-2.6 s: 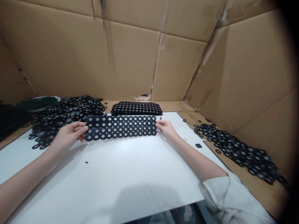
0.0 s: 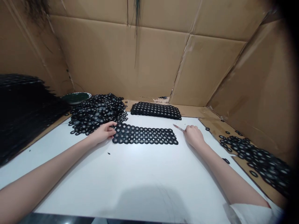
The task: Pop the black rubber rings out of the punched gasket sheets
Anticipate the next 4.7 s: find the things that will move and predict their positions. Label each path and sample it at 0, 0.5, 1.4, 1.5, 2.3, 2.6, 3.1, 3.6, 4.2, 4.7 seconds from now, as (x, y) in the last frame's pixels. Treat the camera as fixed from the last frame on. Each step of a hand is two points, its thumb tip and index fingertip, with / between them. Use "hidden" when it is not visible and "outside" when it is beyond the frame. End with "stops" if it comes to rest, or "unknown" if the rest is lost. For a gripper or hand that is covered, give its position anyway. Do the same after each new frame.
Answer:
black punched rubber gasket sheet: (145, 135) (142, 136) (150, 144) stops
thin pink hand tool: (180, 129) (165, 125) (139, 125) (139, 129) (134, 138) (139, 136) (134, 142) (138, 139) (137, 142) (138, 141)
left hand: (118, 132)/(119, 127) (120, 127)/(118, 130) (122, 133)/(120, 137) (122, 133)/(120, 137) (123, 134)/(122, 139) (121, 133)/(120, 136) (122, 139)/(122, 133) (121, 136)/(119, 137) (120, 140)/(120, 134) (120, 139)/(117, 141)
right hand: (186, 131)/(186, 131) (165, 131)/(163, 128) (140, 118)/(136, 127) (138, 123)/(135, 129) (130, 135)/(132, 136) (133, 134)/(133, 141) (129, 138)/(130, 144) (133, 135)/(134, 143) (131, 139)/(133, 145) (133, 140)/(134, 147)

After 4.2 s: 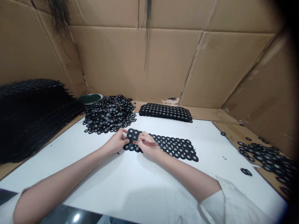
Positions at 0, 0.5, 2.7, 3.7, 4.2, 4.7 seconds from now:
left hand: (129, 141)/(129, 135) (129, 139)/(126, 141) (134, 142)/(130, 144) (133, 141)/(131, 141) (135, 140)/(132, 142) (133, 135)/(129, 138)
right hand: (139, 140)/(141, 146) (141, 141)/(143, 148) (146, 140)/(145, 147) (146, 135)/(145, 142) (141, 138)/(141, 145) unknown

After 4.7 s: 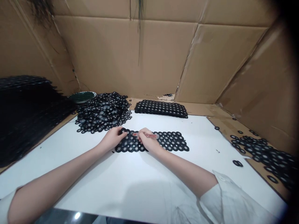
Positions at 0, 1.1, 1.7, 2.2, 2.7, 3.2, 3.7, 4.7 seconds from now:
thin pink hand tool: hidden (146, 134) (145, 142) (146, 138) (141, 145) (143, 143) (140, 144) (139, 155)
left hand: (127, 133)/(124, 137) (127, 134)/(128, 133) (130, 135)/(129, 138) (128, 132)/(127, 134) (128, 141)/(129, 134) (126, 138)/(126, 136) (124, 143)/(126, 135) (125, 147)/(127, 134)

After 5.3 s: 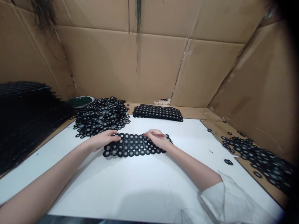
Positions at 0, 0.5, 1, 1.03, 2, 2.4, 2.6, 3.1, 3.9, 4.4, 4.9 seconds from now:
black punched rubber gasket sheet: (138, 144) (144, 152) stops
thin pink hand tool: (155, 135) (166, 132) (165, 135) (165, 135) (159, 135) stops
right hand: (148, 133)/(146, 139) (165, 131)/(167, 132) (161, 135)/(170, 132) (161, 136)/(170, 132) (141, 112)/(142, 109) (141, 111)/(138, 109) (145, 108)/(143, 104) (139, 114)/(140, 111) (141, 109)/(142, 110) (144, 108)/(140, 105) (139, 113)/(140, 111)

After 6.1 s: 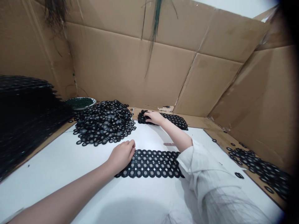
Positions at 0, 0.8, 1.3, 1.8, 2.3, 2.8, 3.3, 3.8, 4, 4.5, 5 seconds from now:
right hand: (146, 121)/(144, 116) (145, 119)/(138, 118) (144, 121)/(141, 117) (145, 118)/(144, 117) (145, 120)/(143, 118) (147, 118)/(144, 117) (147, 118)/(144, 115) (143, 121)/(145, 118) (143, 120)/(144, 120) (147, 117)/(146, 114) (144, 120)/(140, 118)

